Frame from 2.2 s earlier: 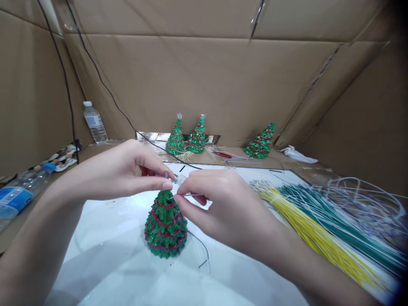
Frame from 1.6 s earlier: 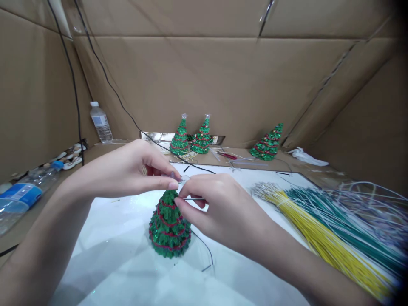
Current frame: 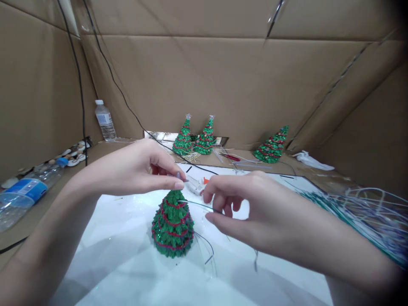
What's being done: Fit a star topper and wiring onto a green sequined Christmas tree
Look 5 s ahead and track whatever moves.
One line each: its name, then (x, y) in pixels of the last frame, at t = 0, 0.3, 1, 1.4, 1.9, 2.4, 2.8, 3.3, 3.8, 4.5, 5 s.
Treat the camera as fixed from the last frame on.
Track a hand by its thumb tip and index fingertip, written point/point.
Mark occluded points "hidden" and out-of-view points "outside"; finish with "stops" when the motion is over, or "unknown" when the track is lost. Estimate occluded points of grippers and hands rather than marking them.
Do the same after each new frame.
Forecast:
green sequined Christmas tree with star: (173, 224) (173, 224) (170, 224) (167, 225) (167, 225) (167, 205) (170, 204) (170, 202) (169, 202) (171, 206) (171, 205)
thin green wire: (204, 206) (203, 196) (204, 197) (207, 199) (205, 192) (207, 179) (204, 172) (195, 171) (188, 171) (180, 269) (182, 267)
left hand: (186, 186)/(182, 190) (186, 186)/(183, 191) (183, 185)/(182, 191) (183, 186)/(181, 191) (180, 180)/(180, 185) (176, 166)/(175, 171) (177, 166)/(175, 171) (178, 164)/(175, 171) (182, 149)/(180, 155) (189, 157)/(183, 162) (187, 158)/(183, 163)
right hand: (214, 209)/(208, 209) (203, 196)/(197, 207) (211, 198)/(208, 209) (214, 203)/(209, 208) (208, 197)/(205, 199) (214, 182)/(214, 187) (208, 172)/(208, 173) (209, 170)/(200, 171) (198, 176)/(185, 177) (192, 176)/(188, 172) (187, 186)/(187, 186)

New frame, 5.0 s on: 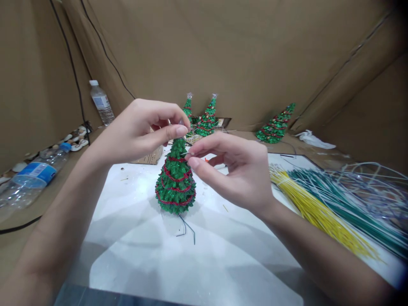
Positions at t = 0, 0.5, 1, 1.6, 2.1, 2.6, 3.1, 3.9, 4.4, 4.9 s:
thin green wire: (187, 225) (191, 228) (193, 230) (194, 229) (186, 231) (196, 233) (185, 223) stops
white hot glue gun: (204, 170) (204, 170) (204, 170) (204, 170) (204, 170) (204, 170) (205, 169) (203, 149) (243, 119) (235, 156)
left hand: (191, 132)/(186, 138) (191, 134)/(187, 141) (191, 134)/(188, 140) (188, 132)/(185, 142) (190, 138)/(186, 146) (187, 137)/(186, 143) (182, 137)/(182, 146) (176, 136)/(177, 145) (173, 139)/(176, 144) (171, 142)/(173, 147)
right hand: (190, 159)/(190, 159) (195, 150)/(197, 162) (188, 157)/(193, 172) (175, 160)/(191, 164) (174, 166)/(190, 166) (190, 148)/(198, 157) (218, 164)/(207, 159) (214, 151)/(205, 144) (225, 127)/(237, 129) (221, 144)/(232, 149)

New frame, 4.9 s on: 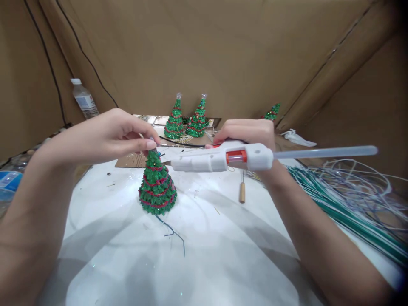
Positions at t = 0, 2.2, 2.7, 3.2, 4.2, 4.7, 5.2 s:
white hot glue gun: (223, 158) (214, 166) (215, 166) (216, 167) (218, 164) (202, 156) (191, 165)
right hand: (208, 146)/(219, 151) (217, 144)/(214, 149) (215, 142)/(214, 149) (212, 140)/(216, 148) (212, 141)/(218, 147) (209, 146)/(206, 144) (205, 163)/(196, 154)

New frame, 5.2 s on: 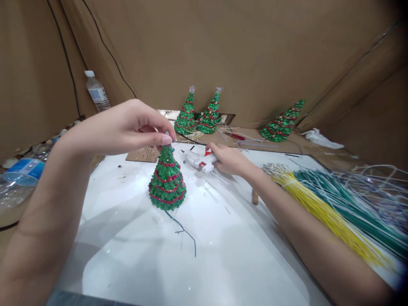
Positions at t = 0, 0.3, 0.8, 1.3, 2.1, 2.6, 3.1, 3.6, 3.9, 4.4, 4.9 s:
green sequined Christmas tree with star: (169, 184) (170, 187) (170, 201) (175, 199) (179, 199) (179, 199) (173, 195) (172, 195) stops
wooden-handled awl: (255, 196) (255, 196) (255, 196) (255, 196) (265, 200) (271, 202) (251, 190) hidden hidden hidden hidden
right hand: (216, 160)/(207, 150) (213, 164)/(204, 155) (225, 171)/(218, 163) (249, 187)/(245, 179) (251, 187)/(248, 179) (251, 193)/(249, 184) (251, 185)/(244, 182) (272, 178)/(281, 180) (234, 181)/(229, 190) (224, 182)/(219, 188) (226, 184)/(220, 189)

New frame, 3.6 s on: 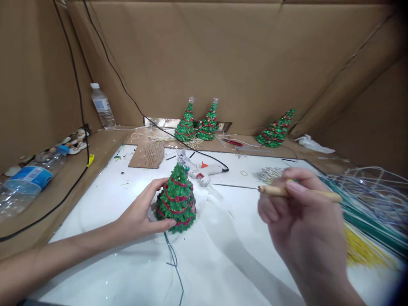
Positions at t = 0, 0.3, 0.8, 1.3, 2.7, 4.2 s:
wooden-handled awl: (280, 192) (236, 191) (222, 193) (224, 197) (225, 201) (209, 213)
left hand: (172, 218)/(170, 180) (172, 217)/(170, 181) (173, 217)/(171, 182) (173, 218)/(170, 181) (172, 217)/(170, 180) (156, 208)/(159, 211)
right hand: (275, 178)/(283, 179) (240, 181)/(236, 190) (231, 183)/(226, 189) (232, 185)/(227, 190) (234, 191)/(228, 194) (215, 210)/(211, 208)

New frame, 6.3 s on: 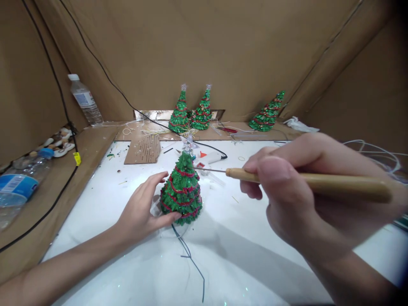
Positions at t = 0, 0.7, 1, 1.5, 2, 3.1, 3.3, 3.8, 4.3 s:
wooden-handled awl: (275, 182) (270, 157) (267, 153) (272, 172) (272, 170) (265, 182) (264, 182) (259, 180) (257, 177)

